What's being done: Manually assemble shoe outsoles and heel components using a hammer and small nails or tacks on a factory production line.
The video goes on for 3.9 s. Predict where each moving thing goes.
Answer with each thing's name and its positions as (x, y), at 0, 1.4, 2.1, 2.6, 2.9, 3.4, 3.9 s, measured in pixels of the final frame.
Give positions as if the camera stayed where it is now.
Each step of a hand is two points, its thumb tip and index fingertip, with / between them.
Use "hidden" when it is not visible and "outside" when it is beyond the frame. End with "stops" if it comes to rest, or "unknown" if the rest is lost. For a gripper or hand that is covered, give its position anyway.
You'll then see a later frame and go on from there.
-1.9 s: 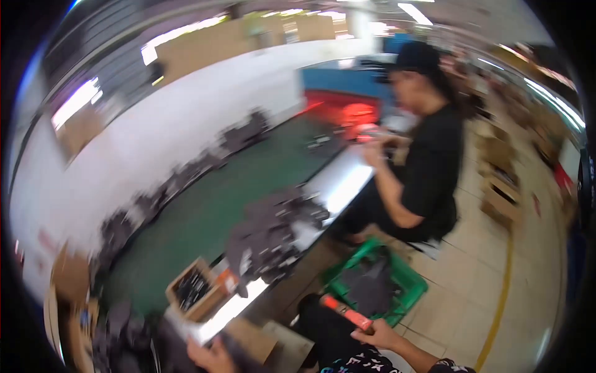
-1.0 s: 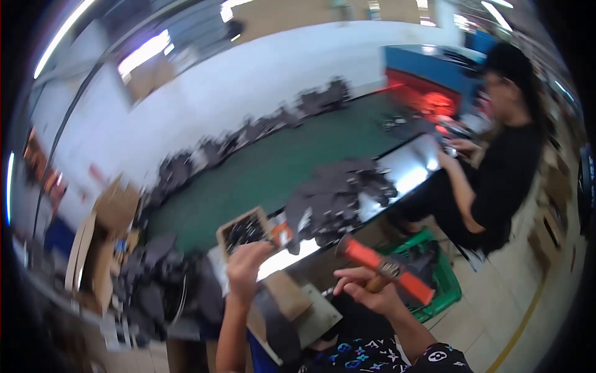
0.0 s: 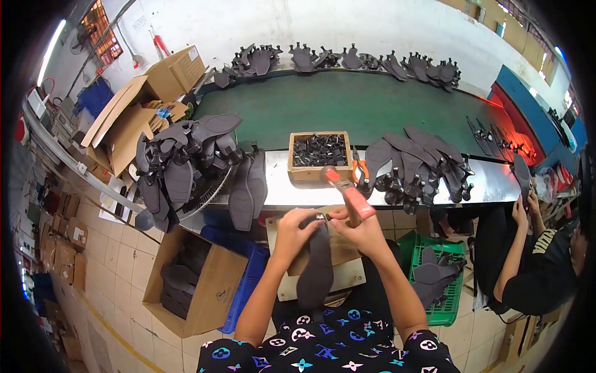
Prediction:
red-headed hammer with wooden handle: (352, 200) (386, 255) (330, 229) (326, 252) stops
black heeled shoe sole: (317, 261) (330, 268) (331, 311) (330, 340) (321, 326) (305, 255) (272, 164)
small black heel tip with pin: (322, 216) (326, 224) (336, 273) (340, 297) (330, 286) hidden hidden
left hand: (318, 222)/(314, 212) (330, 242)/(305, 200) (337, 283)/(336, 281) (342, 309)/(355, 324) (332, 300)/(345, 305) (273, 212)/(280, 217) (288, 208)/(255, 177)
right hand: (335, 223)/(334, 214) (366, 260)/(363, 240) (351, 245)/(350, 227) (350, 282)/(328, 301) (331, 287)/(320, 291) (414, 196)/(421, 187) (450, 152)/(449, 160)

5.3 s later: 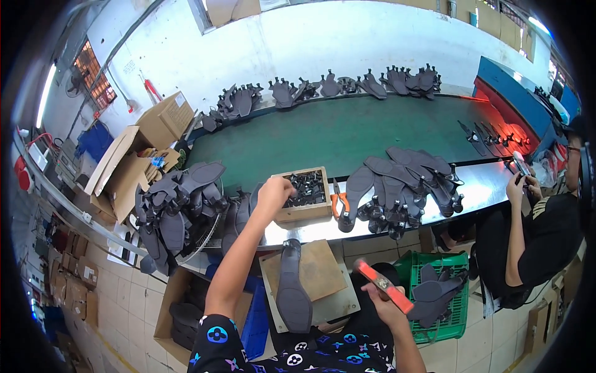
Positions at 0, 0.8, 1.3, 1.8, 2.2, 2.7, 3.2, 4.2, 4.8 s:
red-headed hammer with wooden handle: (383, 286) (372, 285) (333, 242) (311, 257) (307, 262) (308, 268) (309, 266) (333, 286) (339, 253)
black heeled shoe sole: (292, 287) (292, 287) (289, 289) (318, 300) (316, 300) (318, 302) (318, 303) (323, 300) (323, 311)
small black heel tip with pin: hidden (326, 301) (312, 263) (302, 263) hidden hidden hidden (308, 262) (312, 283)
left hand: (289, 191)/(284, 192) (321, 308)/(321, 291) (293, 252)/(282, 233) (309, 267)/(305, 256) (307, 269)/(303, 257) (307, 269)/(304, 258) (309, 269)/(305, 257) (311, 278)/(282, 243) (311, 296)/(314, 285)
right hand: (367, 287)/(365, 285) (331, 303)/(328, 294) (315, 269)/(316, 255) (312, 266)/(308, 258) (315, 269)/(308, 258) (315, 270)/(311, 261) (319, 268)/(310, 259) (331, 293)/(323, 270) (342, 274)/(333, 249)

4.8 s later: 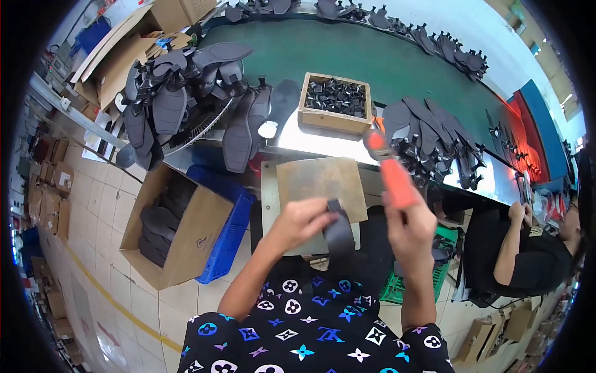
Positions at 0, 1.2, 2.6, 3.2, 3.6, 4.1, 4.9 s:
red-headed hammer with wooden handle: (393, 177) (330, 210) (330, 210) (360, 230) (413, 262) (411, 238) (381, 159)
black heeled shoe sole: (340, 242) (323, 349) (279, 92) stops
black heeled shoe sole: hidden hidden (376, 137) (283, 225) (312, 216) stops
small black heel tip with pin: (333, 204) (370, 329) hidden hidden hidden hidden hidden
left hand: (330, 220)/(335, 207) (353, 341)/(352, 337) (349, 166)/(335, 112) (266, 178)/(331, 194) (321, 183)/(306, 157) (331, 103)/(326, 98) (326, 172)/(314, 155)
right hand: (383, 203)/(388, 170) (372, 331)/(366, 310) (392, 157)/(372, 156) (383, 248)/(386, 237) (391, 280)/(390, 280) (391, 248)/(391, 239) (352, 179)/(352, 167)

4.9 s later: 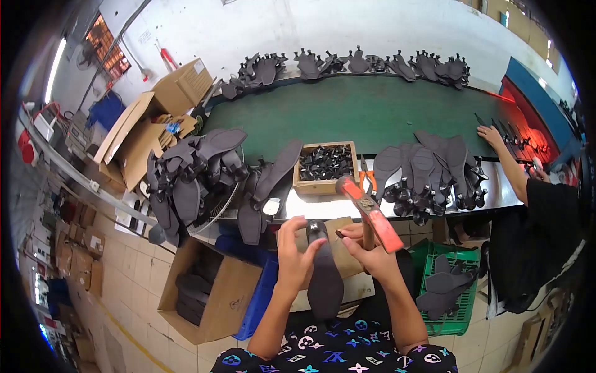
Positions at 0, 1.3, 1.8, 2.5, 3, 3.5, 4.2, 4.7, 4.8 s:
red-headed hammer with wooden handle: (370, 216) (333, 242) (359, 237) (327, 258) (329, 262) (329, 262) (329, 262) (444, 300) (452, 309)
black heeled shoe sole: (323, 272) (331, 281) (331, 281) (329, 348) (326, 349) (260, 179) (264, 172) stops
black heeled shoe sole: hidden hidden hidden hidden hidden (453, 166) (275, 268) (318, 266) (318, 268)
small black heel tip with pin: (340, 233) (321, 234) (322, 233) (339, 308) (347, 315) hidden hidden hidden hidden
left hand: (322, 238)/(310, 225) (323, 243)/(321, 228) (325, 251)/(306, 217) (335, 320)/(343, 320) (337, 324)/(342, 323) (250, 195)/(242, 193) (300, 273)/(282, 245) (321, 225)/(303, 199) (310, 193)/(310, 181)
right hand: (343, 242)/(344, 230) (347, 268)/(344, 239) (358, 267)/(356, 246) (357, 276)/(343, 260) (360, 317)/(348, 304) (456, 191)/(461, 189) (340, 272)/(344, 235) (424, 312)/(429, 319) (432, 309)/(432, 318)

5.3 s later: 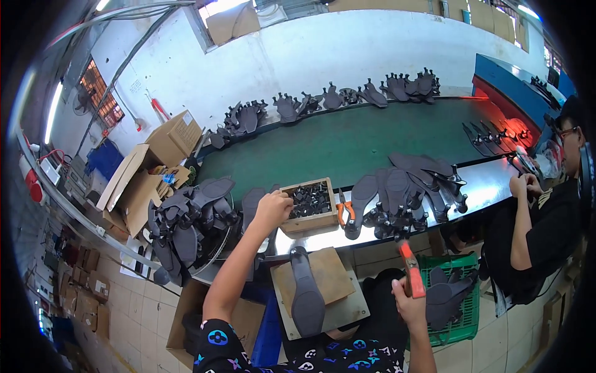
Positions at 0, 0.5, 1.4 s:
red-headed hammer with wooden handle: (411, 272) (383, 259) (329, 241)
small black heel tip with pin: hidden (333, 266) (311, 260)
left hand: (291, 208)/(289, 208) (316, 275)/(317, 271) (303, 256)/(295, 246)
right hand: (396, 283)/(395, 290) (341, 283)/(342, 262) (318, 266)/(317, 258)

